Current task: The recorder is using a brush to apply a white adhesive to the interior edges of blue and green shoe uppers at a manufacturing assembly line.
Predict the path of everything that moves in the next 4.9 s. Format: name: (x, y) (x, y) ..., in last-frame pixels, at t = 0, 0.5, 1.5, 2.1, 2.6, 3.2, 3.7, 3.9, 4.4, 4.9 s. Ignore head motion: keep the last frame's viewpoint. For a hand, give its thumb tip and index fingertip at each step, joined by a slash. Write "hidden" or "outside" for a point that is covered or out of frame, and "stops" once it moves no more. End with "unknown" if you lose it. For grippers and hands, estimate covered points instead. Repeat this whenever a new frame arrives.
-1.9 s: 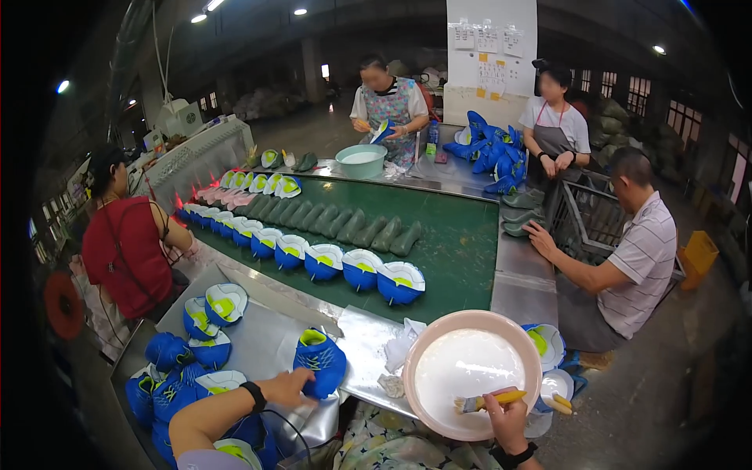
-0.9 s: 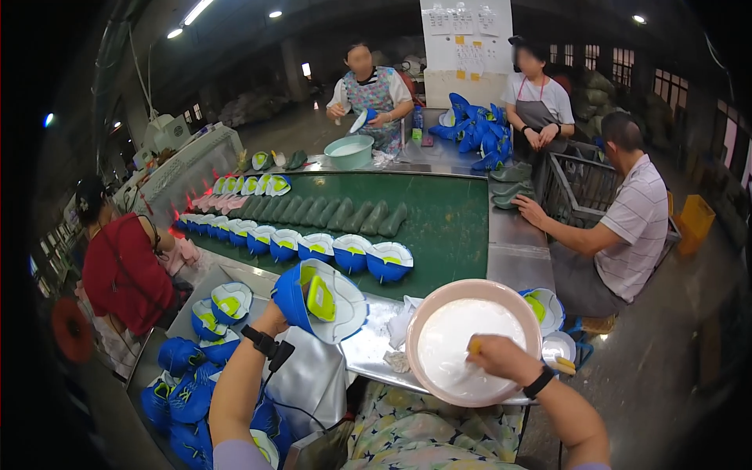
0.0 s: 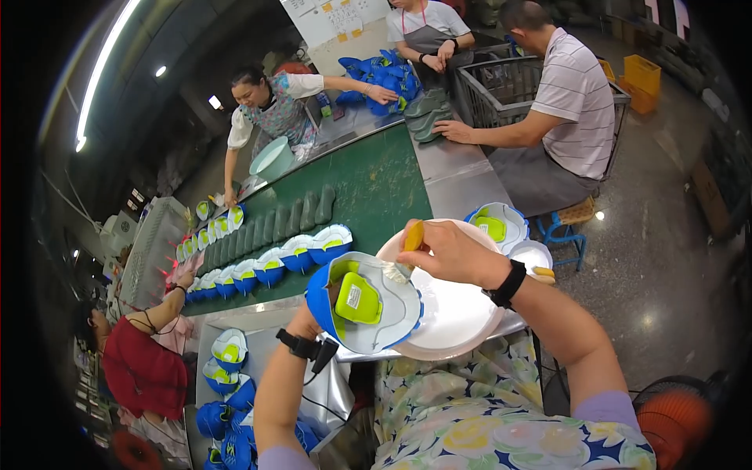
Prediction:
yellow-handled glue brush: (407, 249) (419, 268) (392, 298) (419, 259) (415, 257) (480, 277) (479, 291) stops
blue and green shoe upper: (364, 303) (354, 286) (403, 325) (390, 318) (381, 306) (350, 231) stops
left hand: (345, 280)/(358, 265) (356, 299)/(333, 274) (379, 310)/(397, 296) (374, 295)/(381, 288) (366, 289)/(370, 277) (354, 249)/(349, 241) (212, 378)/(192, 376) (198, 438)/(199, 446) (246, 455)/(250, 456) (272, 411)/(269, 414)
right hand: (402, 259)/(411, 245) (410, 264)/(422, 265) (383, 310)/(382, 301) (413, 273)/(417, 262) (411, 265)/(418, 257) (478, 273)/(480, 271) (477, 287)/(481, 285) (483, 287)/(485, 286) (476, 294)/(477, 292) (476, 296)/(478, 293)

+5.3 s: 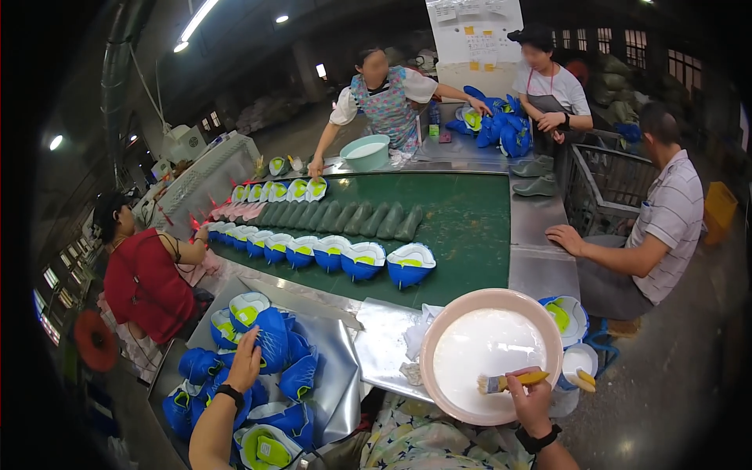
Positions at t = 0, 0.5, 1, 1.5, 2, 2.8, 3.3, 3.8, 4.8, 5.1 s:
yellow-handled glue brush: (512, 381) (518, 375) (461, 371) (531, 325) (525, 314) (506, 338) (525, 332) (517, 330) (538, 363) (540, 374)
blue and green shoe upper: hidden (214, 333) (289, 303) (424, 343) (480, 341) (482, 331) (470, 358) (493, 377) (425, 277) (445, 266)
left hand: (260, 353)/(253, 330) (263, 353)/(264, 333) (252, 291)/(270, 286) (391, 308)/(404, 298) (434, 315)/(449, 297) (443, 317)/(437, 286) (433, 320)/(442, 310) (451, 348)/(468, 351) (409, 284)/(411, 282) (418, 287)/(408, 274)
right hand: (511, 379)/(513, 378) (515, 372)/(519, 369) (458, 383)/(463, 374) (529, 330)/(531, 323) (521, 320)/(529, 311) (506, 329)/(504, 337) (522, 334)/(523, 327) (505, 341)/(511, 331) (539, 361)/(539, 360) (538, 372)/(539, 372)

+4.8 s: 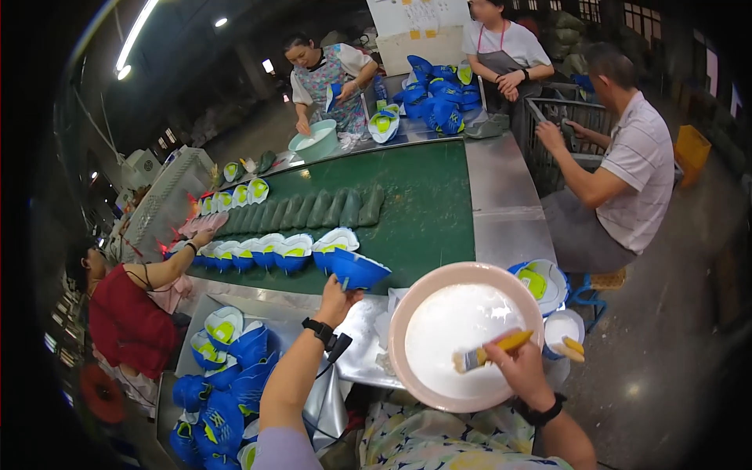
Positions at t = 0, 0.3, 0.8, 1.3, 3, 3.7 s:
yellow-handled glue brush: (491, 350) (499, 360) (491, 355) (495, 353) (465, 309) (467, 318)
blue and green shoe upper: (356, 268) (376, 254) stops
blue and green shoe upper: hidden hidden hidden hidden (401, 354) (402, 320)
blue and green shoe upper: (249, 344) (249, 344) (241, 347) (284, 310) hidden (355, 323)
left hand: (352, 273)/(355, 271) (369, 271)/(359, 259) (271, 362)/(254, 349) (267, 328)/(274, 322) (390, 332)/(401, 308) (400, 306)/(405, 287)
right hand: (491, 349)/(493, 346) (496, 358)/(498, 357) (489, 354)/(493, 352) (494, 351)/(498, 348) (466, 320)/(470, 310) (463, 315)/(468, 316)

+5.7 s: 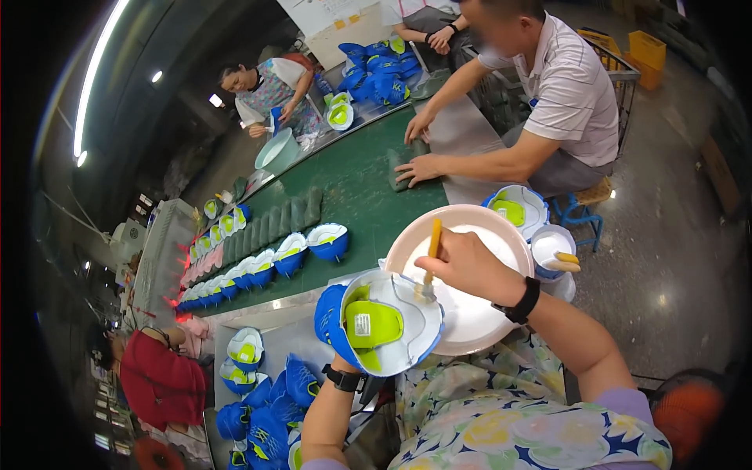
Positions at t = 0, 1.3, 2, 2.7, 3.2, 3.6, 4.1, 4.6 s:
yellow-handled glue brush: (431, 256) (498, 285) (446, 258) (442, 252) (452, 255) (431, 275) (456, 253) (453, 269)
blue and green shoe upper: (385, 322) (349, 238) stops
blue and green shoe upper: (329, 313) (329, 313) (329, 311) (377, 275) (387, 292) (419, 317) (401, 297) (415, 308)
left hand: (362, 312)/(372, 299) (333, 300)/(342, 278) (296, 301)/(298, 286) (378, 259)/(383, 240) (359, 276)/(363, 267) (412, 303)/(427, 311) (381, 292)/(405, 292) (388, 292)/(409, 287)
right hand: (417, 261)/(431, 252) (495, 283)/(498, 280) (444, 266)/(446, 257) (435, 249)/(447, 248) (446, 260)/(451, 253) (422, 283)/(424, 271) (452, 264)/(456, 254) (446, 279)/(452, 270)

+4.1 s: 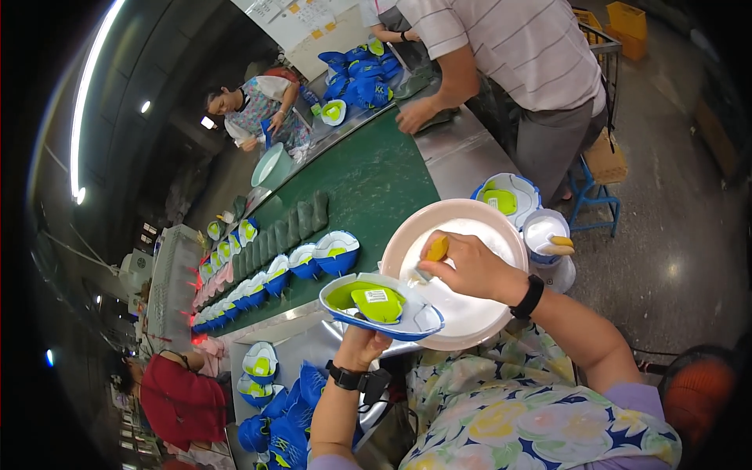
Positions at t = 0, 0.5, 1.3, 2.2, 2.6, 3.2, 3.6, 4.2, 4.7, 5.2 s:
yellow-handled glue brush: (430, 258) (430, 273) (436, 255) (494, 286) (500, 276) (485, 279) (439, 286) (450, 234) (442, 235) (438, 266)
blue and green shoe upper: (336, 253) (336, 253) (336, 253) (321, 259) (311, 256) stops
blue and green shoe upper: (381, 307) (398, 315) (400, 309) (352, 238) stops
blue and green shoe upper: hidden hidden (310, 379) (310, 379) (310, 379) (319, 348) (326, 349) (339, 309) (385, 276) (386, 277)
left hand: (367, 301)/(390, 299) (374, 300)/(396, 293) (376, 294)/(373, 274) (348, 274)/(344, 268) (305, 345)/(298, 332) (307, 349)/(307, 344) (333, 358)/(337, 337) (319, 297)/(324, 284) (355, 276)/(358, 258) (381, 280)/(359, 266)
right hand: (426, 270)/(431, 259) (423, 285)/(431, 275) (430, 265)/(438, 254) (492, 288)/(494, 282) (498, 276)/(498, 273) (481, 279)/(488, 274) (438, 294)/(446, 285) (448, 240)/(449, 230) (432, 241)/(446, 232) (429, 265)/(435, 266)

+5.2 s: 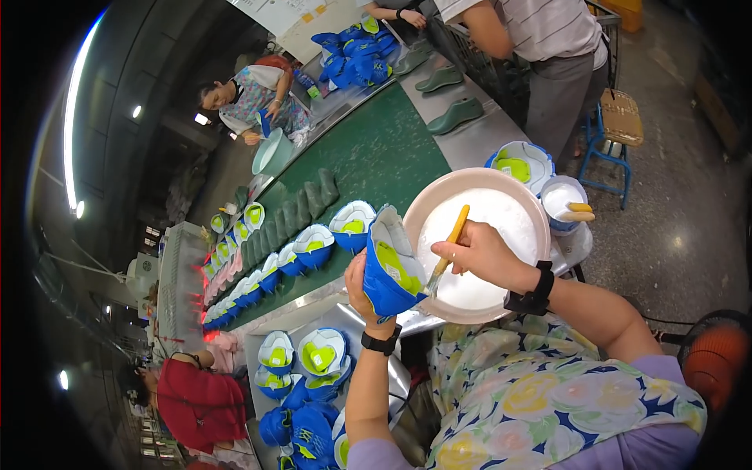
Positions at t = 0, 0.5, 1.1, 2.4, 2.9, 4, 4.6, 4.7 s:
yellow-handled glue brush: (448, 249) (446, 262) (451, 230) (504, 238) (523, 249) (516, 242) (521, 248) (522, 252)
blue and green shoe upper: (353, 224) (353, 224) (353, 224) (353, 224) (338, 228) (326, 233) stops
blue and green shoe upper: (392, 266) (433, 301) (437, 288) (364, 234) (358, 217) stops
blue and green shoe upper: (322, 352) (322, 352) (322, 352) (322, 352) (322, 352) (349, 313) (338, 342) (338, 342)
left hand: (386, 268)/(362, 255) (416, 283)/(435, 271) (407, 273)/(421, 263) (371, 247)/(363, 239) (370, 238)/(363, 233) (327, 325)/(311, 310) (359, 238)/(365, 244) (363, 234)/(371, 238)
right hand: (438, 249)/(444, 249) (439, 280)/(434, 266) (447, 242)/(451, 232) (500, 239)/(506, 236) (522, 249)/(524, 245) (513, 242)/(517, 239) (517, 251)/(519, 246) (520, 255)/(522, 248)

